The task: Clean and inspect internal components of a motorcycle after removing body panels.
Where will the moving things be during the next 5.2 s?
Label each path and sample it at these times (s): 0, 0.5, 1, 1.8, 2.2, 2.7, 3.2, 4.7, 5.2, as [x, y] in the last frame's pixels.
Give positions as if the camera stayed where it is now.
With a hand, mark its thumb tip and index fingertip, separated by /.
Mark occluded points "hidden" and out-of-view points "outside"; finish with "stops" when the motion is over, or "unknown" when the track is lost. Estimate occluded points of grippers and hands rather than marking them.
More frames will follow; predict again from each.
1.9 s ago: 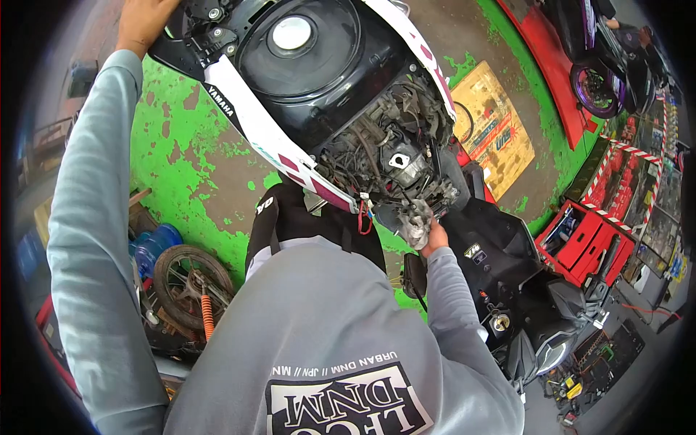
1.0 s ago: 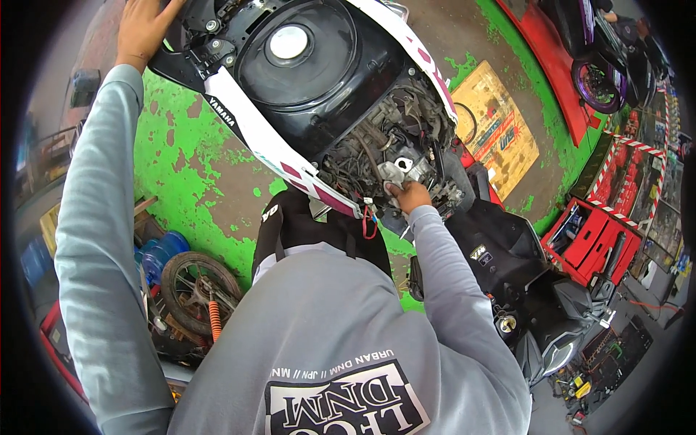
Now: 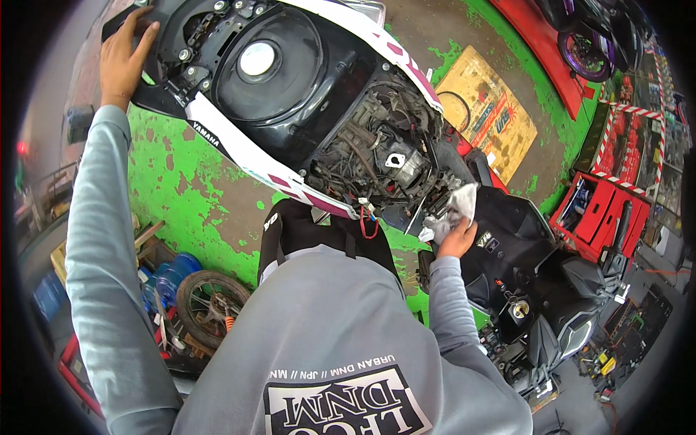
dirty grey-white rag: [451, 212] [407, 219] [378, 220] hidden hidden [396, 217] [401, 222] [391, 204] [382, 212]
left hand: [154, 26]/[149, 9] [149, 26]/[148, 11] [136, 30]/[138, 14] [107, 40]/[114, 24] [102, 44]/[110, 24] [107, 42]/[114, 21] [108, 42]/[114, 22] [101, 39]/[106, 22] [107, 38]/[112, 22]
right hand: [467, 217]/[463, 217] [417, 223]/[411, 223] [394, 212]/[394, 216] [375, 213]/[377, 197] [388, 214]/[390, 205] [393, 215]/[397, 215] [407, 229]/[402, 227] [407, 201]/[396, 192] [404, 200]/[396, 190]

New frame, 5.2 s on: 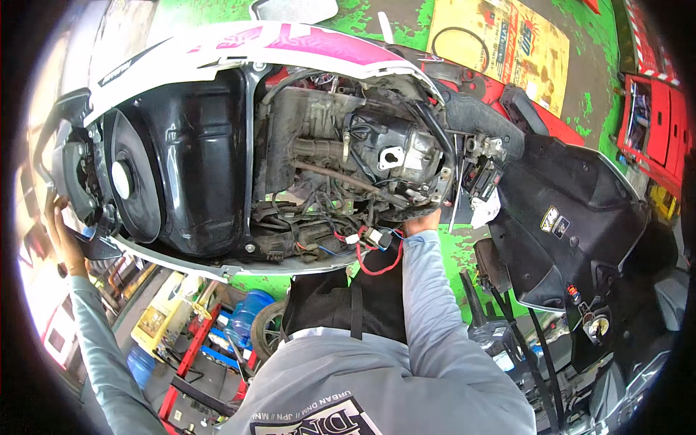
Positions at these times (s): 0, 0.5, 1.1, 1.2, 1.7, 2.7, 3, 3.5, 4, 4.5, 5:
dirty grey-white rag: [413, 213] [439, 191] [423, 197] [423, 193] [437, 176] [430, 181] [437, 177] [432, 175] [436, 181] stops
left hand: [56, 208]/[54, 192] [57, 203]/[55, 186] [54, 195]/[56, 179] stops
right hand: [436, 189]/[422, 179] [436, 186]/[434, 176] [440, 188]/[433, 174] [440, 192]/[433, 175] [432, 174]/[437, 166] [427, 177]/[430, 172] [440, 172]/[441, 162] [443, 167]/[432, 157] [445, 175]/[439, 164] stops

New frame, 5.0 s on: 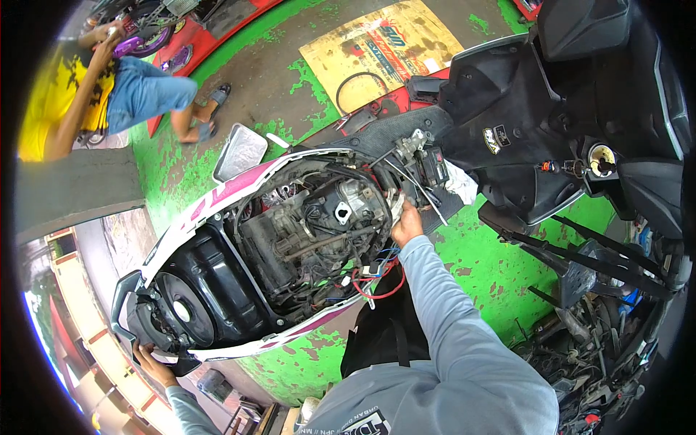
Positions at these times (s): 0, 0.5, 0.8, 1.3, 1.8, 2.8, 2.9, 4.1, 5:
dirty grey-white rag: [398, 204] [402, 199] [403, 192] [411, 221] [415, 223] [422, 227] [421, 231] [408, 235] [422, 235]
right hand: [401, 194]/[391, 189] [398, 198]/[393, 187] [392, 200]/[394, 194] [409, 211]/[409, 203] [411, 216]/[406, 204] [412, 199]/[411, 199] [412, 199]/[409, 201] [401, 210]/[397, 207] [408, 202]/[404, 204]

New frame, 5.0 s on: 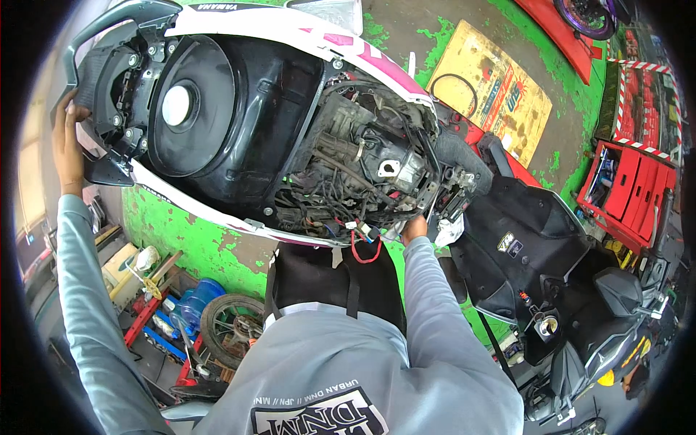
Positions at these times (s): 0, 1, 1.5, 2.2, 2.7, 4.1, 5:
dirty grey-white rag: [394, 231] [373, 199] [326, 197] [370, 171] hidden [352, 192] hidden
right hand: [412, 202]/[405, 198] [383, 215]/[386, 194] [334, 202]/[335, 191] [368, 146]/[375, 156] [311, 179]/[324, 172] [343, 199]/[364, 198] [327, 175]/[334, 171]

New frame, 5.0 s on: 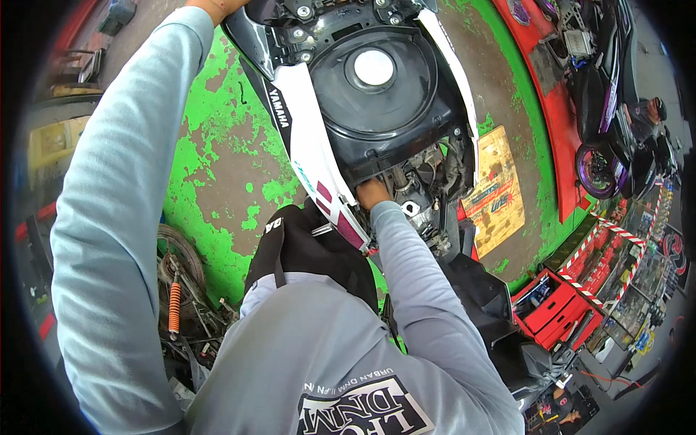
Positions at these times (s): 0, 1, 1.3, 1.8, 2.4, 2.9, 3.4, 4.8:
dirty grey-white rag: hidden [386, 236] [392, 248] [393, 227] [411, 216] [406, 270] [408, 268] [422, 202]
right hand: [357, 183]/[360, 182] [389, 232]/[383, 224] [398, 239]/[390, 235] [404, 229]/[400, 218] [414, 222]/[416, 211] [407, 245]/[400, 256] [415, 266]/[410, 246] [416, 211]/[421, 207]

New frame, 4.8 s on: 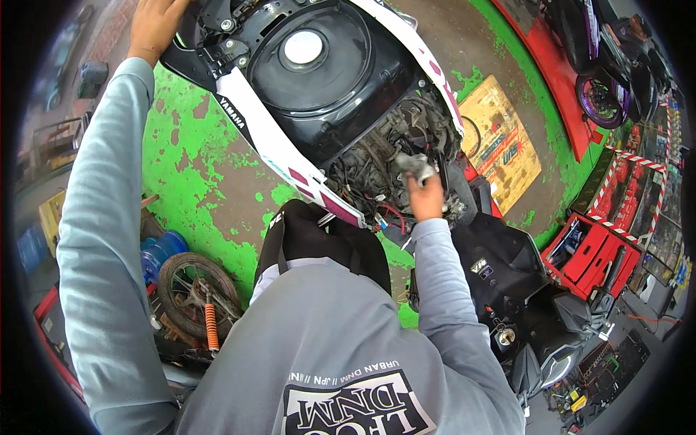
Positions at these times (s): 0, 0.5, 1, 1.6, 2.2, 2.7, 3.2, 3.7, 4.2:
dirty grey-white rag: [415, 166] [400, 161] [377, 185] [372, 177] [348, 170] [389, 195] [406, 240] [401, 234] [370, 211]
right hand: [411, 176]/[416, 171] [389, 167]/[401, 163] [383, 158]/[384, 166] [391, 165]/[382, 168] [347, 166]/[357, 167] [390, 190]/[386, 189] [408, 227]/[396, 227] [404, 218]/[396, 217] [390, 208]/[374, 192]

